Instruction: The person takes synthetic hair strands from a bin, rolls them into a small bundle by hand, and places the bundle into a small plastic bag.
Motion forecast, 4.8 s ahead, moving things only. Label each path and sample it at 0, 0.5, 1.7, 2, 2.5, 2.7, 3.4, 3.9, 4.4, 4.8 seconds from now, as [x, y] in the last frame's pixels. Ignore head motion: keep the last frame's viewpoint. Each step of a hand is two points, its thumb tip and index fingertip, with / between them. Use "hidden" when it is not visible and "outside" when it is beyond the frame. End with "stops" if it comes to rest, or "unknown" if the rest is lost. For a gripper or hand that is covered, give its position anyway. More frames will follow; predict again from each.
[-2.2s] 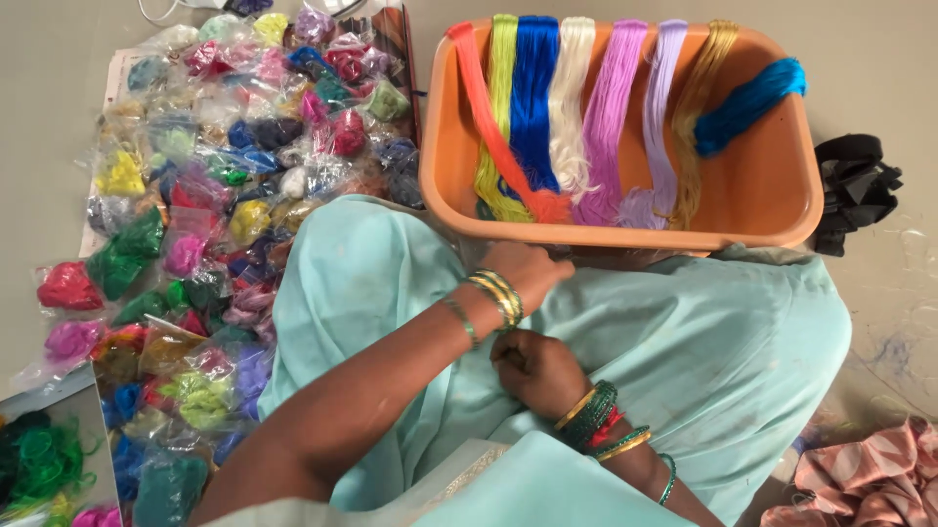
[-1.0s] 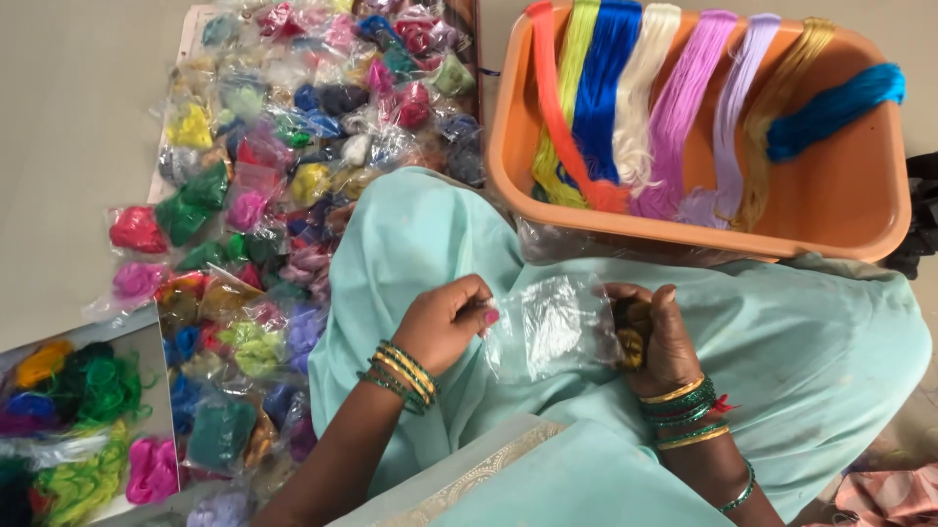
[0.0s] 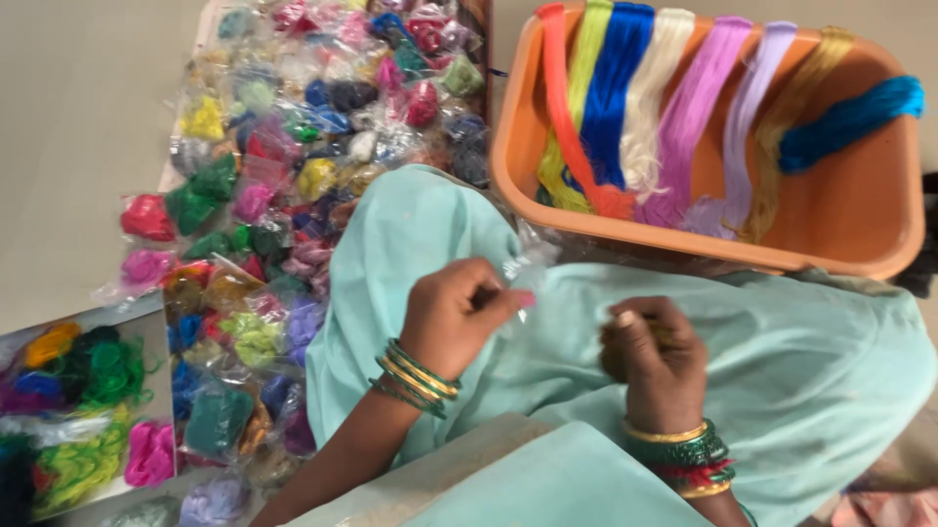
olive-gold hair bundle: [621, 346] [624, 342] [589, 323] [590, 331] [590, 338] [587, 360] [584, 335] [551, 367] [548, 394] [375, 362]
small clear plastic bag: [525, 272] [588, 329] [593, 319] [590, 328] [612, 323] [607, 352] [606, 332] [571, 359] [552, 389] [399, 355]
left hand: [520, 293]/[492, 301] [560, 350]/[570, 335] [577, 340]/[605, 289] [577, 355]/[608, 312] [587, 351]/[615, 301] [586, 326]/[595, 270] [585, 321]/[597, 306] [569, 380]/[572, 369] [531, 426]/[543, 377] [384, 379]/[384, 357]
right hand: [624, 313]/[618, 309] [601, 330]/[606, 336] [606, 338]/[611, 313] [604, 346]/[609, 332] [613, 403]/[597, 344] [613, 390]/[607, 375] [658, 362]/[654, 346] [638, 365]/[682, 313] [595, 393]/[582, 380] [551, 363]/[525, 335]

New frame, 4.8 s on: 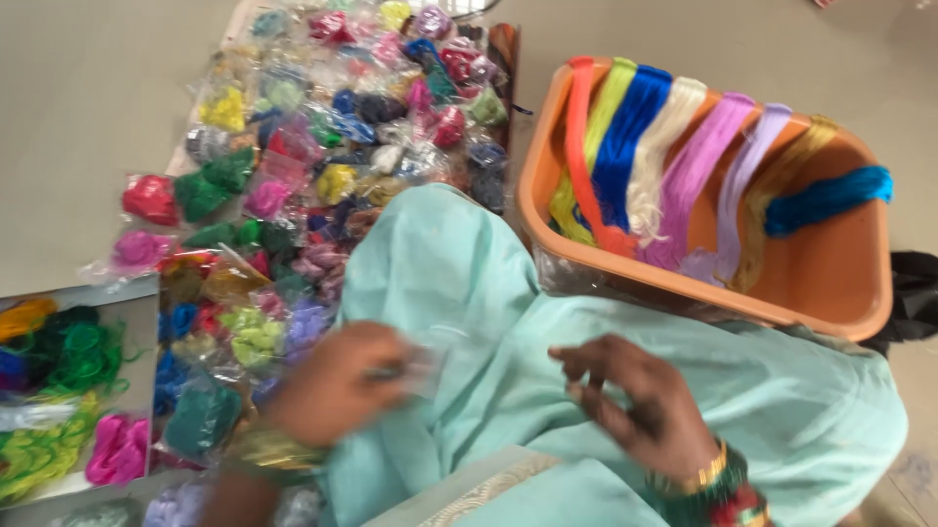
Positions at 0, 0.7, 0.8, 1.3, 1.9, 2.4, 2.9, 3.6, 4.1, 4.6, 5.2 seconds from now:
small clear plastic bag: hidden hidden hidden [565, 280] [539, 218] [579, 254] [585, 263] [615, 332] [606, 333] hidden hidden
left hand: [401, 390]/[402, 368] [191, 351]/[169, 347] [266, 342]/[239, 337] [559, 287]/[541, 269] [510, 237]/[498, 215] [549, 261]/[540, 223] [541, 255]/[539, 242] [556, 317]/[563, 312] [579, 345]/[587, 314] [584, 322]/[586, 323] [580, 290]/[583, 291]
right hand: [579, 390]/[558, 360] [581, 340]/[585, 323] [578, 353]/[582, 340] [584, 375]/[588, 364] [565, 354]/[577, 351] [583, 292]/[593, 271] [681, 322]/[683, 303] [603, 377]/[596, 329] [619, 363]/[592, 327] [752, 223]/[742, 215] [759, 138]/[757, 140]

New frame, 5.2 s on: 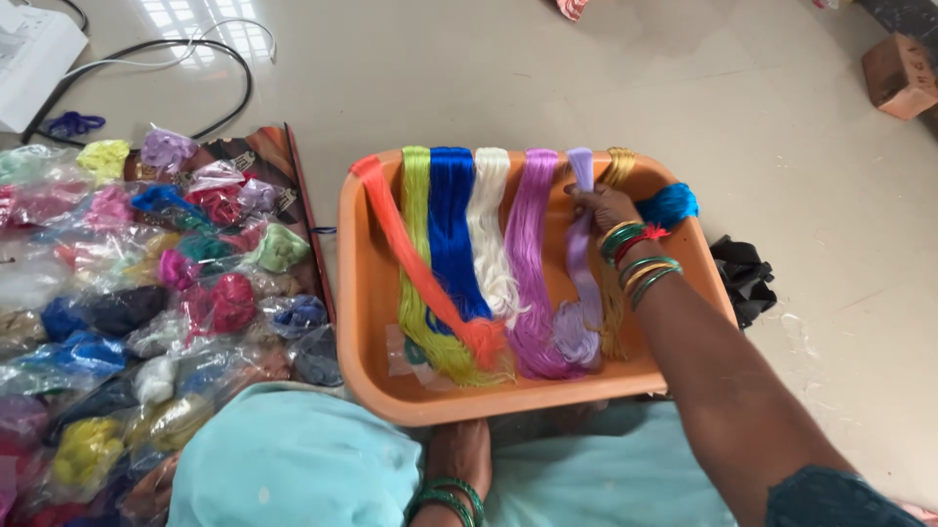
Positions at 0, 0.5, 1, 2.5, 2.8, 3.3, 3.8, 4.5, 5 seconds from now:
lavender synthetic hair strands: [580, 252] [699, 320] outside outside outside outside outside outside outside
left hand: [476, 413]/[479, 406] [515, 498]/[474, 451] outside outside outside outside outside outside outside
right hand: [579, 188]/[578, 188] [718, 290]/[695, 308] outside [852, 504]/[818, 446] outside [874, 501]/[843, 456] outside outside [850, 485]/[804, 478]

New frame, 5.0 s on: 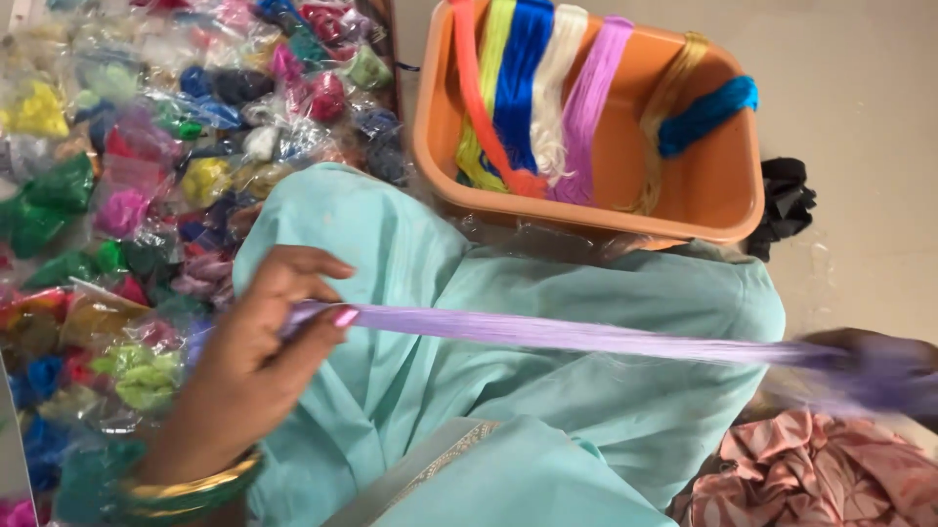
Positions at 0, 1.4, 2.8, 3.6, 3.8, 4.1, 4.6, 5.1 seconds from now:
lavender synthetic hair strands: [586, 337] [632, 328] [586, 279] [579, 264] [640, 252] [623, 229] [571, 221] [559, 227]
left hand: [344, 318]/[342, 284] [469, 364]/[486, 333] [391, 196]/[388, 163] [372, 165]/[360, 136] [498, 240]/[498, 201] [500, 215]/[495, 173] [364, 167]/[348, 121] [431, 141]/[410, 94]
right hand: [829, 360]/[788, 355] [533, 381]/[507, 305] [811, 376]/[817, 326] [851, 374]/[846, 333] [733, 318]/[772, 239] [642, 248]/[627, 195] [818, 389]/[821, 348] [652, 303]/[620, 274]

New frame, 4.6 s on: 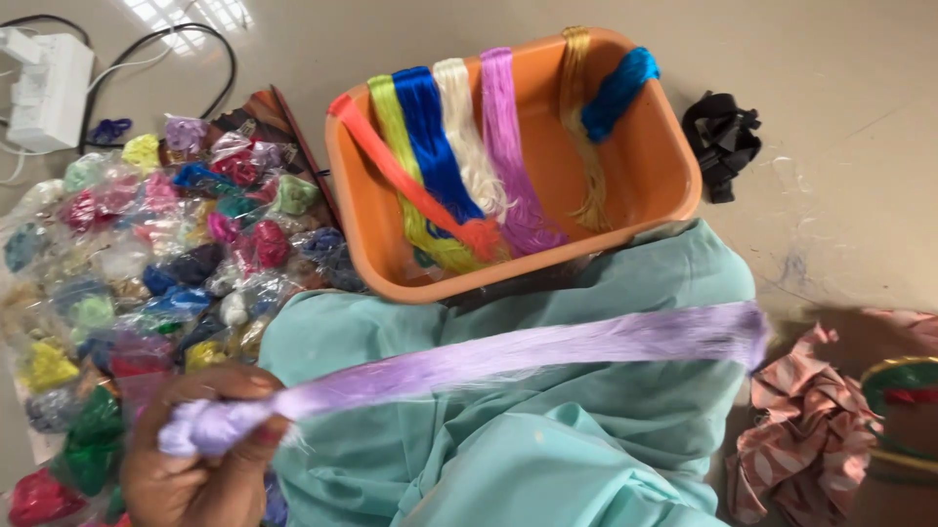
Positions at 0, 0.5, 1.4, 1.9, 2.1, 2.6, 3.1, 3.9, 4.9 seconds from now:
lavender synthetic hair strands: [491, 356] [482, 369] [459, 354] [552, 341] [624, 323] [513, 355] [623, 337] [503, 368] [551, 363]
left hand: [290, 416]/[259, 391] [322, 416]/[287, 388] [313, 404]/[286, 382] [416, 419]/[403, 380] [499, 423]/[499, 376] [305, 392]/[268, 375] [439, 424]/[425, 385] [411, 452]/[404, 406] [419, 417]/[414, 379]
right hand: [816, 325]/[806, 283] [607, 362]/[571, 339] [657, 344]/[617, 314] [716, 315]/[714, 248] [509, 416]/[487, 291] [790, 278]/[772, 235] [522, 366]/[484, 304] [632, 368]/[627, 249] unknown

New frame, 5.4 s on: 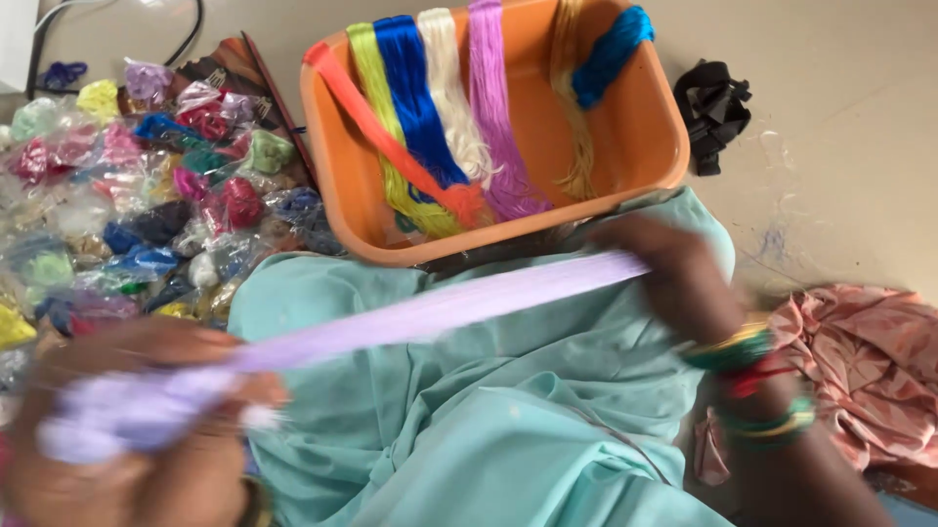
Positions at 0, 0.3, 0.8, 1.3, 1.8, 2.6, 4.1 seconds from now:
lavender synthetic hair strands: [425, 315] [456, 308] [574, 312] [535, 317] [476, 362] [589, 308] [486, 325]
left hand: [196, 384]/[220, 355] [236, 360]/[194, 339] [430, 389]/[425, 341] [330, 363]/[306, 332] [339, 387]/[331, 347] [466, 402]/[478, 354] [293, 376]/[272, 344]
right hand: [637, 269]/[595, 238] [800, 267]/[802, 239] [481, 402]/[437, 320] [755, 252]/[725, 223] [560, 365]/[506, 332] [528, 395]/[486, 251] [813, 292]/[798, 252]

